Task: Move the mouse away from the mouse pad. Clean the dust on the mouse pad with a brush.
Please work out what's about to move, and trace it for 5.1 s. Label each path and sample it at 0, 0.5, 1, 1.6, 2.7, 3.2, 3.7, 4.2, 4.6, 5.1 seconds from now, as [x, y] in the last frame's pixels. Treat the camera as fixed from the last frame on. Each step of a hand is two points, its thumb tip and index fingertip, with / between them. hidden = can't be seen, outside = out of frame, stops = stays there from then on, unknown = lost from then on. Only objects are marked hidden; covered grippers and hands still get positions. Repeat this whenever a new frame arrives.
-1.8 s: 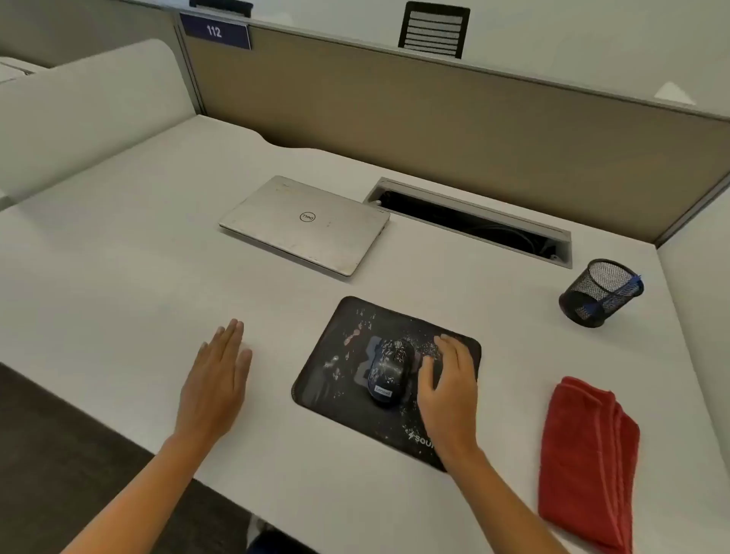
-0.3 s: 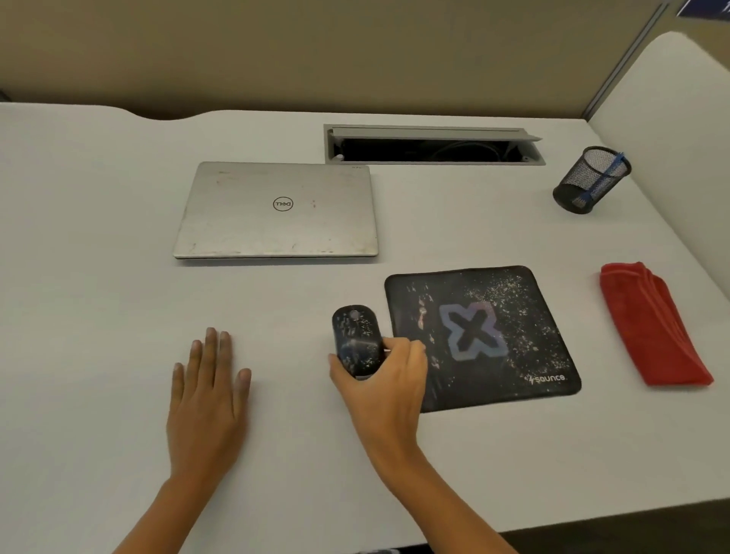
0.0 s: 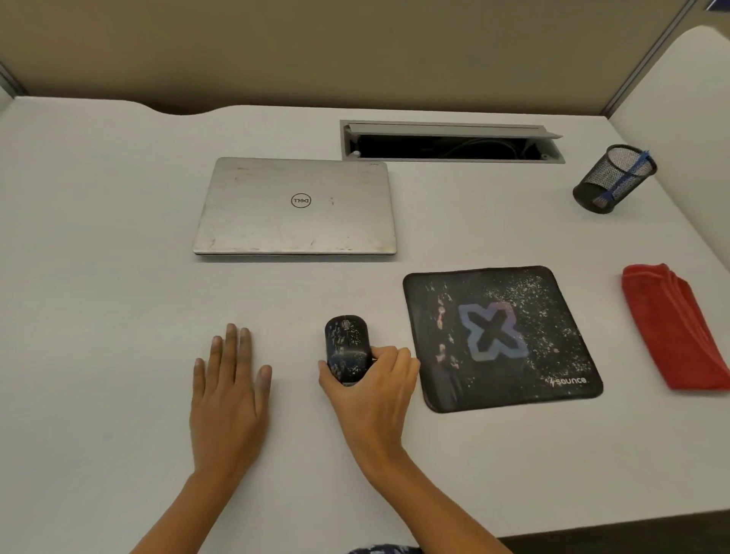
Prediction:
black mouse pad with X logo: [500, 336] [500, 336] [500, 336] [500, 336] [502, 333] [493, 308] [492, 294] [480, 294] stops
left hand: [262, 370]/[238, 332] [261, 370]/[239, 332] [255, 368]/[241, 332] [459, 402]/[433, 330] [474, 404]/[428, 342] [456, 376]/[417, 315] [459, 349]/[416, 295] [432, 301]/[414, 280] [441, 305]/[411, 279] [445, 305]/[413, 278]
right hand: [319, 362]/[366, 355] [312, 366]/[363, 364] [377, 355]/[411, 354] [579, 373]/[610, 347] [590, 396]/[620, 332] [577, 365]/[613, 305] [573, 343]/[601, 292] [699, 190]/[702, 174] [647, 155]/[646, 144] [643, 161]/[651, 151]

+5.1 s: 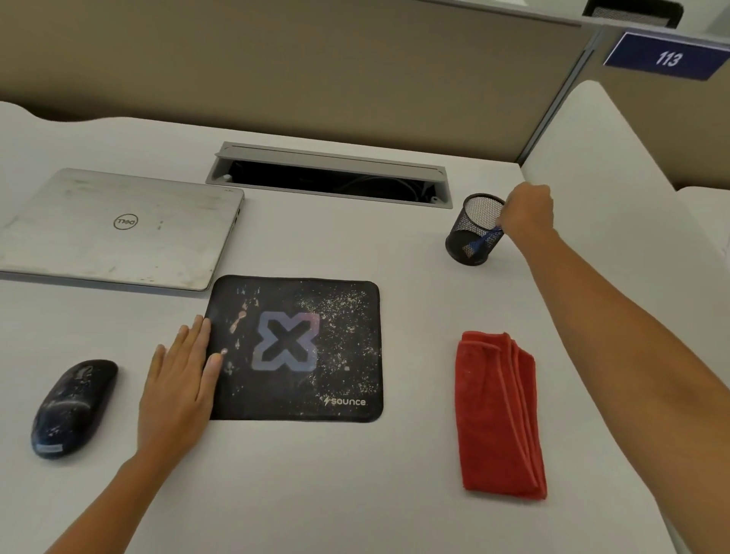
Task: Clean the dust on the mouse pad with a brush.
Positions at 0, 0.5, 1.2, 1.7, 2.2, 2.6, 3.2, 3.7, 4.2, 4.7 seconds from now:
small blue brush: [492, 234] [504, 187] [353, 318] [321, 285] [343, 267] [365, 267] [344, 277] [384, 274] [336, 266] [321, 267]
left hand: [213, 357]/[203, 321] [211, 357]/[202, 320] [198, 331]/[201, 296] [202, 337]/[202, 302] stops
right hand: [508, 216]/[518, 207] [520, 171]/[528, 172] [360, 302]/[359, 306] [324, 269]/[326, 274] [336, 251]/[335, 264] [364, 251]/[363, 260] [356, 260]/[357, 268] [387, 262]/[389, 267] [338, 256]/[333, 261] [327, 255]/[324, 261]

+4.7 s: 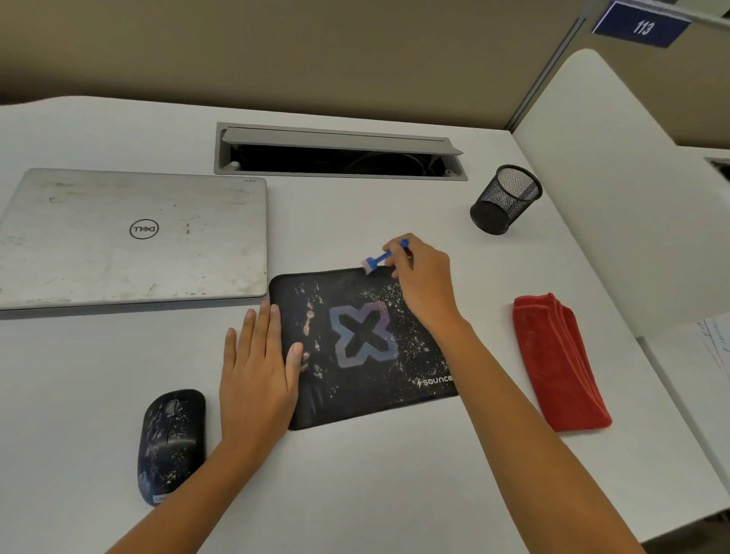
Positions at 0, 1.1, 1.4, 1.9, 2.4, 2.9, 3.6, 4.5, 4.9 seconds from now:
small blue brush: [386, 255] [375, 253] [386, 259] [381, 264] [387, 276] [439, 269] [452, 273] [436, 268] [431, 279]
right hand: [400, 243]/[391, 248] [381, 244]/[374, 247] [391, 249]/[390, 255] [387, 250]/[381, 255] [405, 259]/[397, 264] [455, 257]/[442, 263] [461, 253]/[450, 263] [443, 264]/[435, 264] [436, 267]/[430, 272]

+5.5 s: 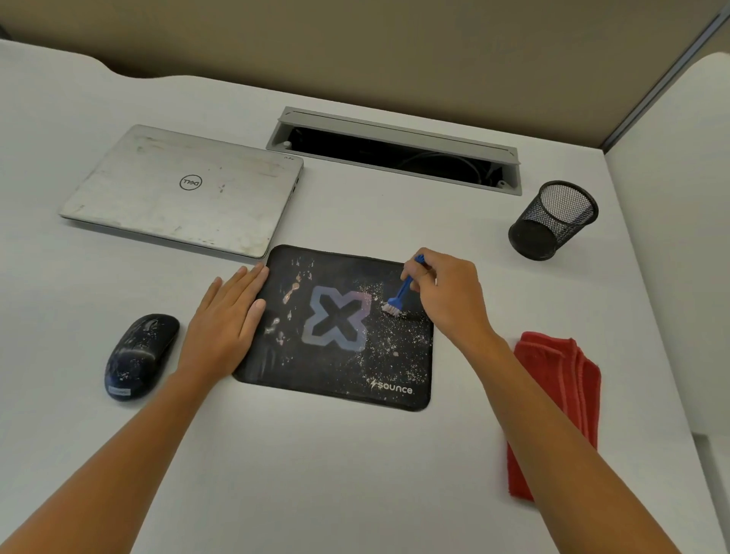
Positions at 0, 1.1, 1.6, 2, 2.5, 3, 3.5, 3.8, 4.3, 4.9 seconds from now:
small blue brush: [404, 287] [378, 274] [372, 285] [384, 273] [383, 270] [428, 252] [393, 244] [404, 251] [421, 264] [414, 232]
right hand: [411, 259]/[404, 269] [389, 257]/[378, 266] [385, 257]/[375, 265] [400, 259]/[389, 264] [397, 250]/[388, 260] [432, 232]/[427, 246] [401, 224]/[396, 234] [449, 237]/[444, 238] [411, 243]/[409, 254] [424, 222]/[413, 231]

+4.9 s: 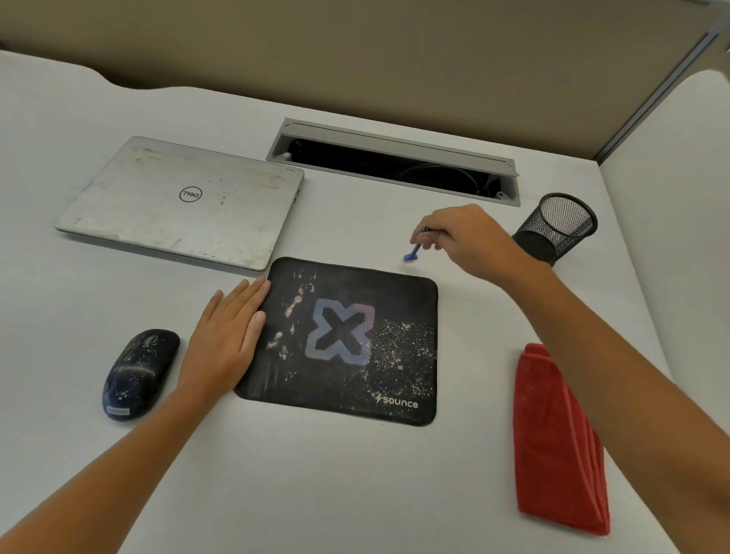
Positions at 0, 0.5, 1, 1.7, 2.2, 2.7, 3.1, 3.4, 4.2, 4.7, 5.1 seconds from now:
small blue brush: [417, 244] [439, 294] [447, 304] [449, 274] [440, 277] [416, 297] [395, 260] [388, 276] [361, 280] [352, 289] [346, 289]
right hand: [428, 235]/[417, 244] [449, 265]/[437, 277] [463, 276]/[450, 287] [457, 267]/[452, 275] [453, 265]/[444, 271] [422, 269]/[414, 278] [396, 259]/[390, 266] [393, 258]/[387, 267] [361, 257]/[360, 270] [346, 268]/[344, 274] [353, 282]/[348, 289]

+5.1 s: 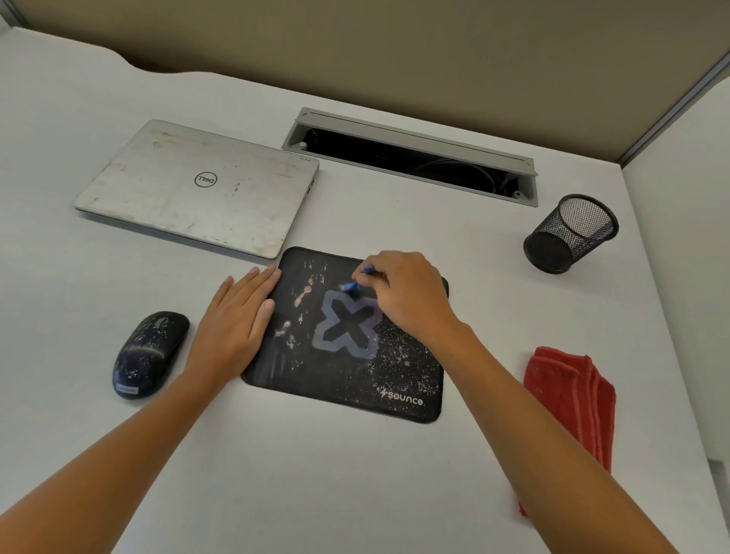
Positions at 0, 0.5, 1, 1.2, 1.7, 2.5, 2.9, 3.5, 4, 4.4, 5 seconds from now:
small blue brush: [357, 281] [402, 280] [417, 307] [412, 315] [436, 306] [461, 318] [457, 315] [454, 284] [461, 273] [464, 276] [419, 279]
right hand: [364, 275]/[358, 281] [408, 279]/[402, 279] [424, 287]/[416, 291] [422, 294]/[413, 302] [447, 293]/[441, 296] [471, 310]/[467, 311] [465, 303]/[458, 308] [460, 280]/[457, 279] [464, 266]/[463, 268] [468, 265]/[464, 281] [425, 259]/[416, 271]

